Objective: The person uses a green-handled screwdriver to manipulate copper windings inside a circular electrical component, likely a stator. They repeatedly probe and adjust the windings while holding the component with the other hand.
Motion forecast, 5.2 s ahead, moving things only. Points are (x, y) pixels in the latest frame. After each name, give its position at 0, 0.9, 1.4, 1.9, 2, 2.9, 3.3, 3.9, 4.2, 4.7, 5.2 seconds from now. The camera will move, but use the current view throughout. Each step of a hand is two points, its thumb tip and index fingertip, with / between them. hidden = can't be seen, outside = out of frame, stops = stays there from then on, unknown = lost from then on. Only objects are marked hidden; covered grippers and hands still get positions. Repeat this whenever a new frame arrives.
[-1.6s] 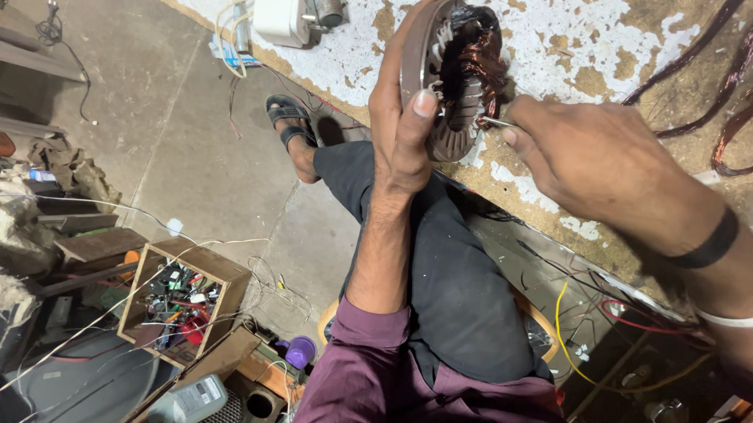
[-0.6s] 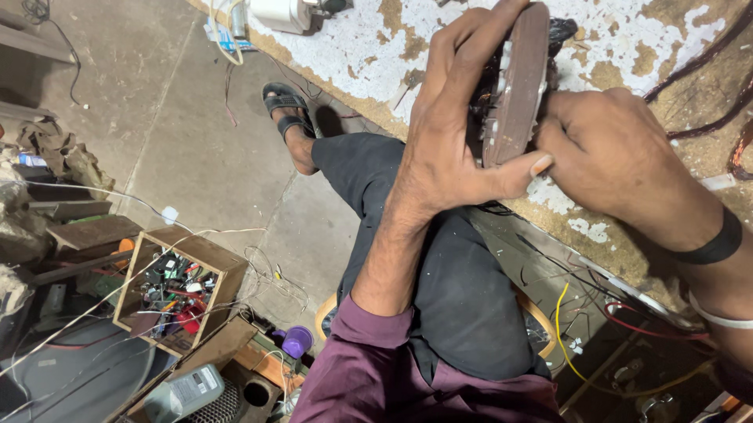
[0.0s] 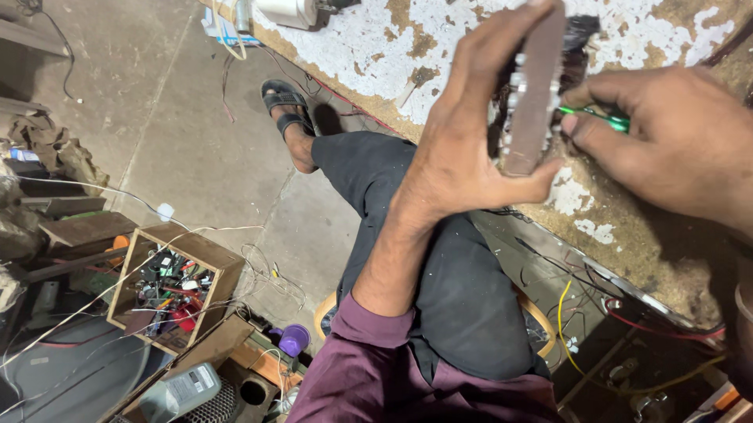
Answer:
circular stator with copper windings: (535, 87) (565, 92) (503, 77) (568, 97) (573, 91) (577, 72) (543, 81) (553, 82) (557, 73) (549, 70) (566, 79)
green-handled screwdriver: (602, 119) (567, 115) (548, 114) (612, 159) (622, 149) (570, 95) (530, 113) (544, 103) (536, 94) (533, 105) (546, 104)
left hand: (551, 171)/(524, 28) (566, 177)/(555, 47) (529, 154)/(480, 5) (578, 231)/(574, 47) (586, 224)/(567, 38) (583, 179)/(498, 15) (579, 169)/(480, 10) (579, 169)/(492, 5) (587, 163)/outside (585, 153)/outside (585, 164)/(498, 3)
right hand: (574, 131)/(574, 118) (581, 128)/(567, 114) (545, 128)/(554, 119) (564, 129)/(563, 154) (565, 127)/(561, 149) (551, 96)/(544, 80) (543, 123)/(517, 82) (539, 100)/(530, 74) (540, 99)/(536, 67) (531, 115)/(520, 84) (531, 95)/(532, 72)

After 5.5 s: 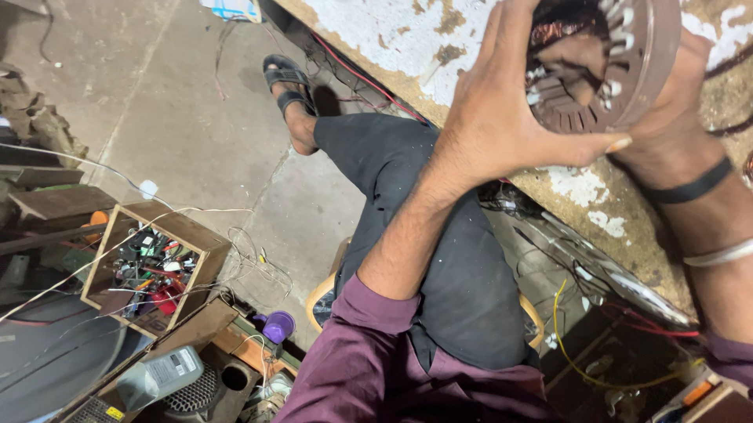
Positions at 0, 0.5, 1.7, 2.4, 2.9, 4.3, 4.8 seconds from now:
circular stator with copper windings: (600, 49) (553, 43) (609, 46) (612, 50) (609, 49) (586, 43) (582, 41)
green-handled screwdriver: (567, 83) (615, 74) (585, 78) (589, 83) (578, 93) hidden hidden
left hand: (613, 146)/outside (577, 147)/outside (622, 153)/outside (620, 154)/outside (617, 153)/outside (607, 150)/outside (611, 144)/outside
right hand: (553, 75)/(564, 49) (599, 73)/(600, 47) (571, 93)/(560, 55) (565, 107)/(564, 65) (563, 113)/(559, 58) (546, 82)/(571, 64) (525, 111)/(540, 51)

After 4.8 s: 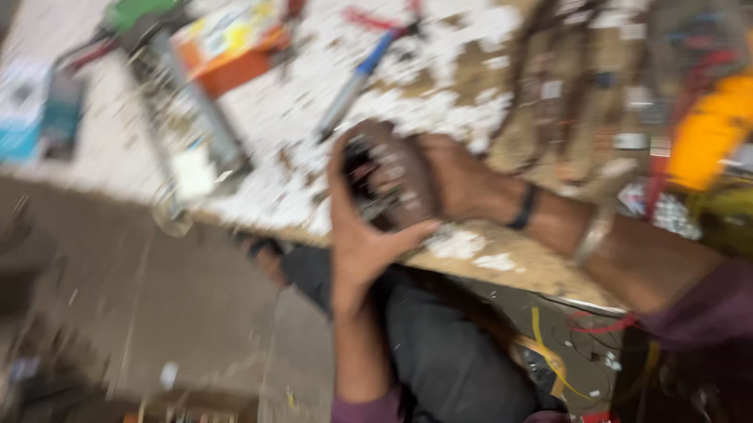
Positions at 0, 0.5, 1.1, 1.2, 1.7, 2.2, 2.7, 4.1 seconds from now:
circular stator with copper windings: (386, 180) (400, 179) (393, 183) (393, 179) (392, 182) (391, 180) (380, 186) (334, 186)
green-handled screwdriver: hidden (409, 192) (413, 193) (412, 189) (417, 204) (416, 193) (440, 183) (428, 191)
left hand: (436, 229)/(349, 139) (447, 230)/(353, 158) (441, 230)/(347, 164) (440, 230)/(348, 162) (441, 232)/(348, 162) (440, 228)/(342, 161) (414, 240)/(342, 157) (318, 232)/(316, 159)
right hand: (399, 216)/(386, 180) (399, 214)/(384, 177) (403, 206)/(395, 184) (406, 207)/(397, 182) (406, 210)/(392, 188) (386, 198)/(387, 184) (411, 190)/(410, 173) (402, 200)/(408, 188)

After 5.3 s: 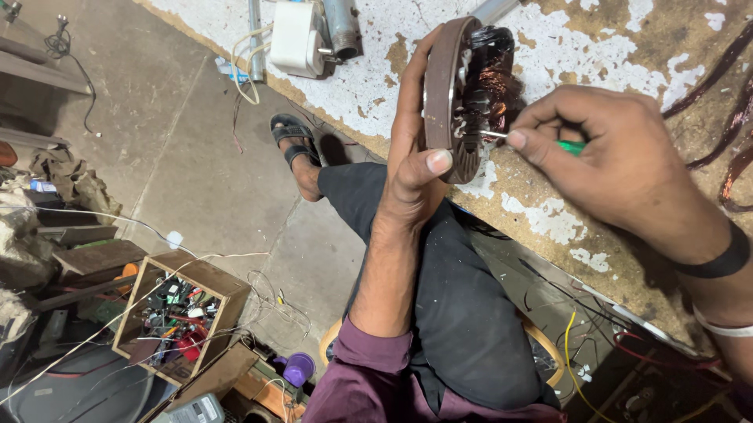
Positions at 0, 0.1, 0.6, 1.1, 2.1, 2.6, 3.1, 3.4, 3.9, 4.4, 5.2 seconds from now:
circular stator with copper windings: (465, 98) (472, 99) (490, 103) (528, 114) (423, 82) (451, 96) (482, 105) (468, 94) (434, 87) (436, 92) (447, 88)
green-handled screwdriver: (559, 145) (554, 146) (569, 139) (508, 143) (533, 138) (531, 159) (538, 158) (520, 159) (503, 147) (511, 136) (512, 141)
left hand: (450, 164)/(438, 41) (459, 171)/(445, 44) (534, 186)/(444, 56) (562, 189)/(483, 69) (355, 117)/(407, 74) (412, 156)/(415, 60) (459, 174)/(450, 66) (449, 156)/(429, 54) (389, 136)/(399, 58) (394, 140)/(403, 60) (404, 144)/(411, 47)
right hand: (514, 139)/(523, 132) (511, 144)/(521, 133) (532, 147)/(524, 135) (519, 143)/(512, 113) (507, 133)/(526, 131) (509, 156)/(534, 153) (506, 164)/(530, 154) (493, 152)/(514, 153) (481, 140)/(501, 140) (485, 128)/(495, 122) (483, 140)/(499, 134)

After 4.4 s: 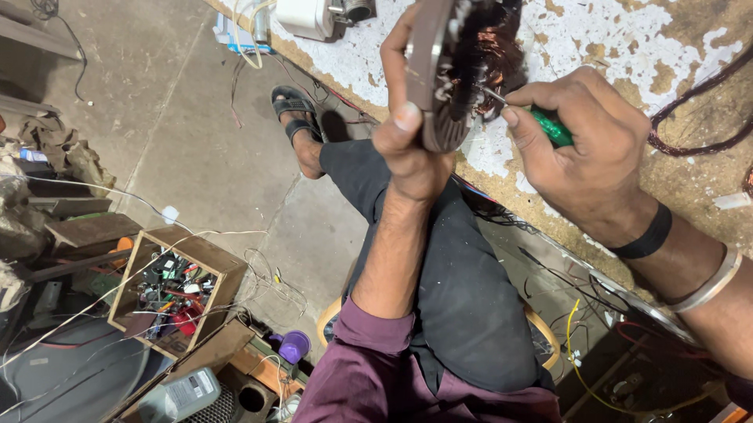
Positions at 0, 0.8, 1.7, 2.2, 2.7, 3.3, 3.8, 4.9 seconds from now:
circular stator with copper windings: (459, 68) (472, 63) (500, 84) (539, 80) (573, 75) (500, 106) (465, 108) (463, 44)
green-handled screwdriver: (537, 116) (536, 122) (514, 145) (546, 134) (580, 122) hidden hidden hidden
left hand: (413, 117)/(423, 33) (426, 121)/(434, 18) (445, 146)/(464, 34) (540, 168)/(472, 17) (578, 183)/(480, 24) (522, 174)/(448, 60) (444, 136)/(444, 109) (471, 96)/(461, 70)
right hand: (509, 108)/(521, 101) (506, 121)/(523, 114) (502, 131)/(514, 127) (498, 118)/(504, 89) (529, 102)/(526, 81) (462, 163)/(476, 97) (508, 129)/(526, 144) (568, 100)/(588, 90)

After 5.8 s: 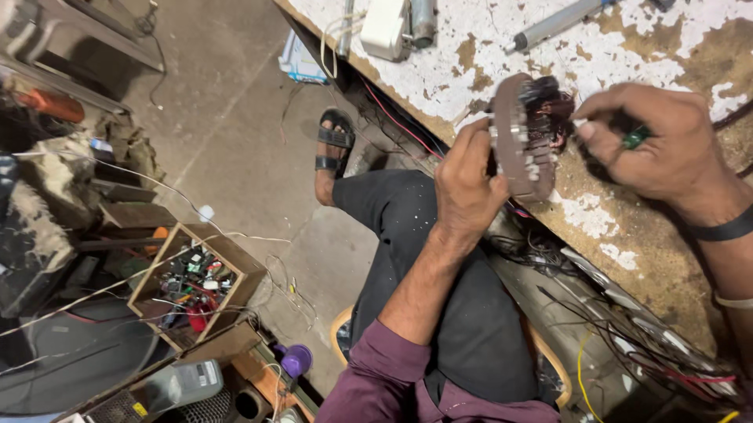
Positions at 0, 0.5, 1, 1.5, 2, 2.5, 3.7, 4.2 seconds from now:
circular stator with copper windings: (527, 135) (486, 148) (515, 130) (542, 122) (503, 121) (482, 114) (508, 124) (492, 121)
green-handled screwdriver: (629, 139) (582, 135) (585, 109) (651, 69) (587, 136) (564, 117) (610, 153) (597, 144)
left hand: (517, 154)/(498, 129) (497, 154)/(475, 118) (489, 146)/(463, 121) (505, 137)/(469, 119) (464, 136)/(430, 115) (461, 144)/(425, 106) (477, 162)/(460, 122) (457, 160)/(439, 118)
right hand: (575, 126)/(580, 109) (530, 146)/(536, 107) (537, 113)/(534, 97) (610, 67)/(577, 79) (553, 126)/(572, 79) (581, 118)/(572, 114) (575, 152)/(571, 148) (568, 140)/(562, 132)

